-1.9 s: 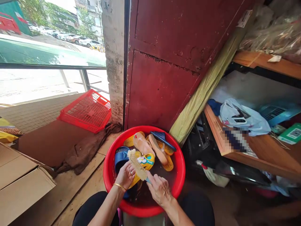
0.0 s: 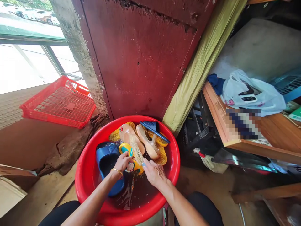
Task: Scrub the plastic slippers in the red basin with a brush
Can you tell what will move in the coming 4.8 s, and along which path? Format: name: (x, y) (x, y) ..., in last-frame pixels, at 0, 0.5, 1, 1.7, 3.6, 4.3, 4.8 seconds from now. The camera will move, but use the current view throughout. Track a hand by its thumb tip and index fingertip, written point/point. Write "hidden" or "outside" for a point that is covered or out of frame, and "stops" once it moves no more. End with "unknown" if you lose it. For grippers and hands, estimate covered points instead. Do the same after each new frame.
scrub brush with blue handle: (137, 153) (138, 151) (141, 145) (153, 146) (138, 156) (149, 163) (132, 162)
yellow and teal cartoon slipper: (130, 158) (131, 171) (119, 169) (137, 168) (142, 133) stops
blue slide slipper: (110, 166) (110, 166) (110, 166) (110, 166) (115, 168) (121, 162) (125, 161)
left hand: (132, 160)/(130, 158) (131, 168)/(131, 163) (119, 152)/(123, 154) (142, 166)/(136, 169) (117, 159)/(118, 156) (127, 156)/(126, 149) (119, 149)/(132, 148)
right hand: (145, 169)/(144, 160) (148, 169)/(145, 161) (146, 163)/(144, 156) (159, 163)/(157, 156) (146, 167)/(144, 159) (161, 177)/(160, 180) (146, 174)/(143, 166)

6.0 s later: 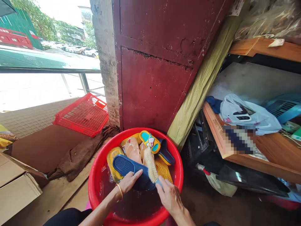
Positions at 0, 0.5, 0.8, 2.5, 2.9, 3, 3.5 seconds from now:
scrub brush with blue handle: (150, 166) (143, 175) (149, 165) (124, 187) (140, 165) (123, 190) (155, 159)
blue slide slipper: (134, 172) (128, 170) (130, 170) hidden hidden hidden (124, 165)
left hand: (144, 175)/(137, 184) (139, 190)/(137, 187) (135, 188)/(136, 188) unknown
right hand: (159, 185)/(157, 178) (151, 195)/(148, 186) (157, 186)/(154, 178) (139, 208)/(138, 194) (152, 187)/(150, 176) (139, 218)/(139, 196) (158, 183)/(154, 177)

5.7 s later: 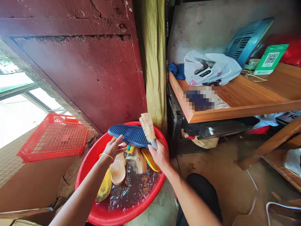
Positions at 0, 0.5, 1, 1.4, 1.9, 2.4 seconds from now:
scrub brush with blue handle: (148, 129) (128, 144) (135, 145) (127, 147) (127, 152) (128, 147)
blue slide slipper: (129, 135) (149, 144) stops
yellow slipper with black insole: (104, 186) (101, 177) (94, 175) (86, 173) (106, 179) (108, 180)
left hand: (122, 137)/(121, 138) (110, 172)/(105, 170) unknown
right hand: (150, 145)/(150, 144) (136, 160)/(136, 150) (139, 159)/(139, 153) (135, 160)/(134, 157) (131, 168)/(132, 164) (134, 162)/(135, 161)

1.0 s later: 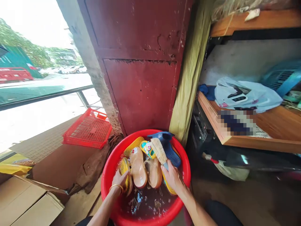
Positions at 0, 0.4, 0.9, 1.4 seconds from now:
scrub brush with blue handle: (159, 152) (155, 153) (152, 157) (154, 153)
yellow slipper with black insole: (125, 171) (122, 166) (137, 177) (140, 178)
right hand: (163, 167)/(163, 161) (161, 167)/(159, 164) (154, 174)/(155, 170) (158, 169)/(158, 168)

